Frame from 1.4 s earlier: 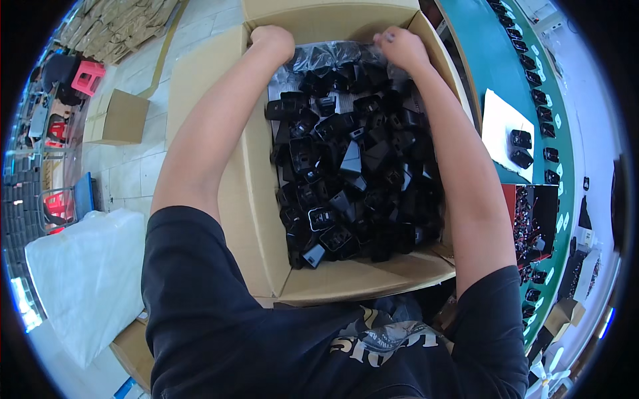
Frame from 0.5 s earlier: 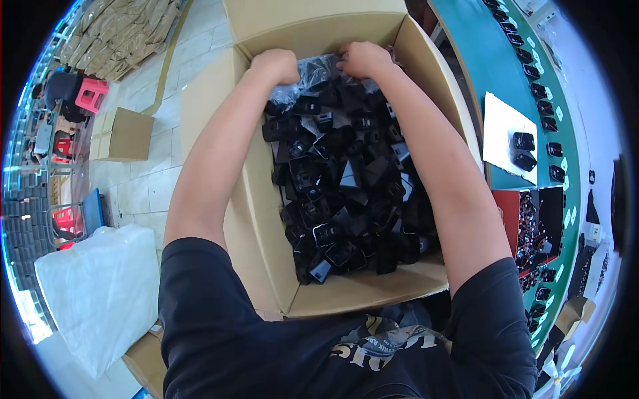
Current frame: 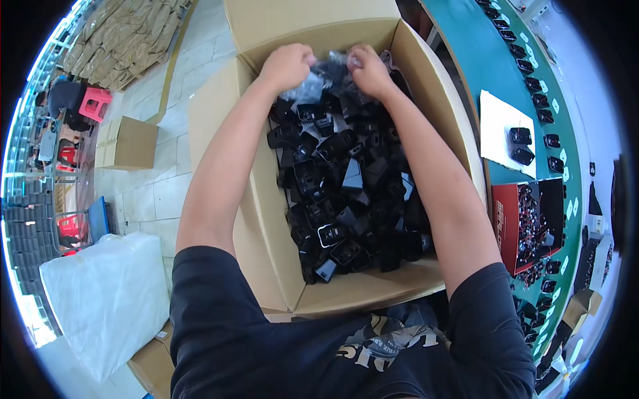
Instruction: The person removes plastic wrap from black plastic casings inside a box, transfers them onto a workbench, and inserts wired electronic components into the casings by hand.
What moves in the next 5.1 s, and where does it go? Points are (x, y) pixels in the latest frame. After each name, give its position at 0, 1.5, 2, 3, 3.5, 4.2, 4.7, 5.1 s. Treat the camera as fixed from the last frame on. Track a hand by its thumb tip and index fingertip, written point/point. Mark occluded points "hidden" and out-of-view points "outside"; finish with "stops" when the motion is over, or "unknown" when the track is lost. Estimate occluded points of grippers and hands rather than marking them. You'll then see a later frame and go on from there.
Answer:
clear plastic wrap: (324, 76) (445, 382) (331, 374) hidden hidden hidden hidden hidden
bunch of black plastic casings: hidden hidden hidden hidden (370, 94) (357, 93) (371, 91) (335, 78)
left hand: (311, 66)/(305, 64) (448, 373)/(466, 384) (330, 372)/(333, 378) (452, 339)/(462, 344) (345, 99)/(321, 65) (370, 79)/(363, 79) (378, 77)/(367, 70) (348, 66)/(346, 56)
right hand: (349, 63)/(347, 58) (456, 379)/(463, 363) (326, 368)/(324, 372) (407, 382)/(411, 378) (382, 191)/(381, 126) (356, 111)/(378, 82) (353, 114)/(377, 86) (345, 113)/(370, 72)

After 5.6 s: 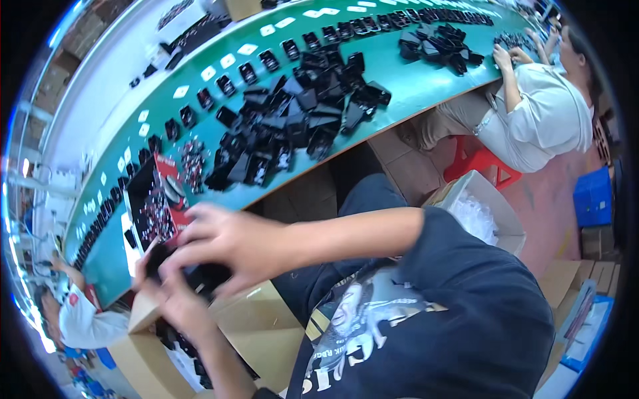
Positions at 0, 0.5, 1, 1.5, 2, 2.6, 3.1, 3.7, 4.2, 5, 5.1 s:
bunch of black plastic casings: (192, 271) (369, 68) (366, 93) (366, 93) (366, 93) hidden hidden hidden hidden hidden hidden
bunch of black plastic casings: hidden hidden hidden hidden hidden hidden (189, 340) (204, 344) (200, 352) (168, 321) (205, 250)
black plastic casing: hidden hidden hidden hidden hidden hidden hidden (233, 375) (225, 367) (189, 370) (168, 333)
left hand: (168, 264)/(151, 250) (384, 40)/(380, 31) (344, 52)/(321, 40) (348, 59)/(327, 51) (306, 137)/(296, 115) (202, 347)/(191, 346) (196, 349)/(203, 353) (220, 358)/(206, 352) (212, 361)/(209, 355) (176, 352)/(168, 342) (175, 326)/(163, 314)
right hand: (227, 286)/(181, 266) (375, 69)/(386, 48) (389, 82)/(402, 57) (382, 88)/(396, 63) (346, 149)/(353, 104) (305, 160)/(304, 126) (185, 339)/(170, 343) (199, 340)/(182, 337) (203, 343)/(193, 351) (182, 323)/(153, 306) (210, 256)/(184, 229)

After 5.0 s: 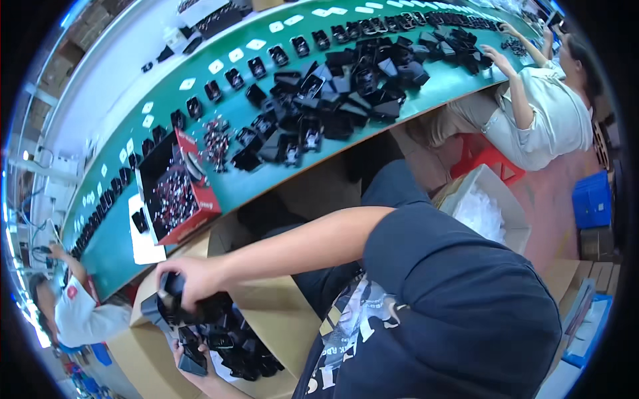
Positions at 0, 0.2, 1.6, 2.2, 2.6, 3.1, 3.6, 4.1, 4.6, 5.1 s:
bunch of black plastic casings: (174, 304) (232, 223) (360, 70) (354, 81) hidden hidden hidden hidden hidden hidden
black plastic casing: (192, 359) (177, 315) (311, 58) (303, 67) hidden hidden hidden hidden hidden hidden
black plastic casing: hidden hidden hidden hidden (340, 149) (340, 135) (324, 142) (330, 138) (330, 134) hidden
black plastic casing: hidden hidden hidden hidden hidden (304, 31) (391, 150) (376, 140) (375, 147) (290, 208)
left hand: (178, 339)/(171, 327) (185, 308)/(172, 294) (319, 63)/(306, 51) (338, 211)/(334, 197) (346, 158)/(354, 139) (364, 153)/(354, 128) (348, 156)/(328, 140) (350, 154)/(343, 141) (344, 155)/(342, 148) (284, 202)/(274, 197)
right hand: (195, 304)/(164, 284) (239, 228)/(214, 197) (366, 73)/(361, 53) (391, 95)/(393, 80) (314, 55)/(320, 51) (310, 34)/(324, 29) (403, 159)/(400, 146) (385, 147)/(372, 132) (389, 159)/(379, 148) (290, 169)/(285, 160)

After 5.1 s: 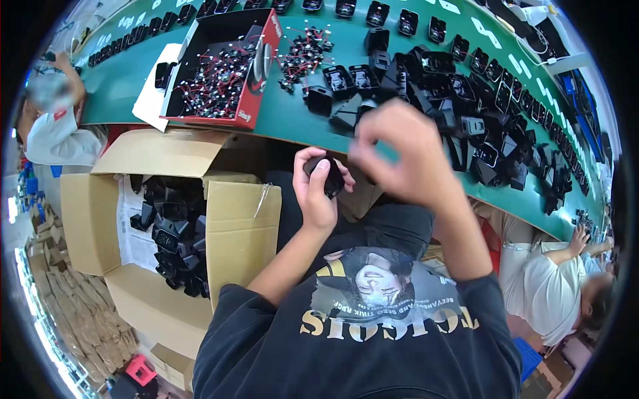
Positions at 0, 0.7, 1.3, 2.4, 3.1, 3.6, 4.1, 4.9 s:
black plastic casing: (326, 176) (335, 133) (333, 124) (379, 205) (345, 216) (315, 196) (372, 209) (404, 205)
small electronic component with red wires: hidden (329, 35) (337, 17) (418, 224) hidden hidden (408, 213) (407, 228)
left hand: (326, 167)/(319, 152) (349, 132)/(337, 118) (343, 124)/(334, 113) (400, 207)/(403, 173) (352, 208)/(358, 193) (314, 185)/(320, 175) (382, 203)/(388, 189) (400, 185)/(408, 181)
right hand: (362, 152)/(366, 141) (336, 35)/(337, 33) (338, 15)/(335, 13) (434, 221)/(446, 215) (425, 213)/(428, 208) (358, 192)/(355, 186) (408, 221)/(412, 216) (409, 230)/(413, 231)

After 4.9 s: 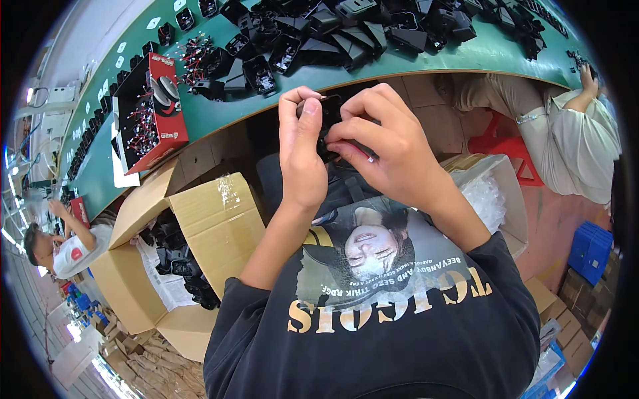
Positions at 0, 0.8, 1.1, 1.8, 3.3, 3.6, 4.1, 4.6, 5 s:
black plastic casing: (326, 122) (358, 98) (387, 98) (411, 112) (531, 56) (529, 50) hidden hidden hidden
small electronic component with red wires: (337, 142) (362, 117) hidden hidden hidden hidden hidden hidden hidden
black plastic casing: (209, 90) (209, 90) (209, 90) (209, 90) (209, 90) (209, 90) (217, 100) (215, 101) (205, 107)
small electronic component with red wires: hidden hidden hidden hidden hidden hidden hidden (210, 25) (211, 9)
left hand: (299, 105)/(317, 98) (363, 104)/(359, 71) (400, 146)/(362, 64) (424, 148)/(396, 68) (280, 119)/(270, 105) (236, 108)/(218, 93) (232, 96)/(212, 85) (234, 92)/(217, 87) (219, 91)/(206, 93)
right hand: (346, 145)/(342, 141) (373, 122)/(368, 117) (390, 121)/(391, 109) (419, 142)/(396, 101) (524, 58)/(530, 63) (523, 48)/(532, 48) (213, 38)/(209, 34) (211, 20)/(213, 17) (206, 4)/(211, 2)

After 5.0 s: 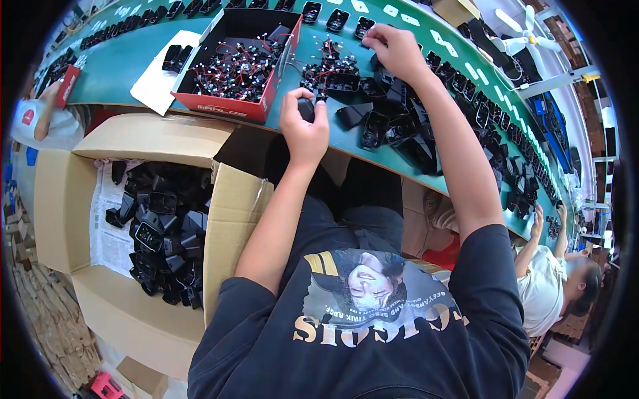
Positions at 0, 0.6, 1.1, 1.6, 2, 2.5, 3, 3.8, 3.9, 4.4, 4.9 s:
black plastic casing: (307, 110) (382, 157) (412, 165) (419, 186) (414, 186) (411, 202) (415, 197) (438, 212) (438, 213) (438, 215) (434, 218)
small electronic component with red wires: (365, 42) (406, 149) (434, 188) (427, 189) (437, 195) (418, 219) (413, 209) hidden hidden hidden hidden
left hand: (318, 105)/(309, 97) (386, 147)/(377, 120) (407, 173)/(401, 130) (403, 188)/(419, 172) (404, 196)/(410, 165) (391, 200)/(397, 193) (406, 198)/(410, 178) (429, 236)/(436, 186) (429, 237)/(435, 186) (429, 241)/(438, 189) (424, 240)/(433, 194)
right hand: (369, 36)/(370, 37) (412, 159)/(432, 144) (431, 197)/(464, 182) (424, 199)/(456, 183) (436, 202)/(470, 185) (422, 221)/(442, 206) (415, 216)/(436, 199) (439, 231)/(440, 201) (435, 214)/(442, 208) (435, 223)/(440, 215) (435, 237)/(440, 199)

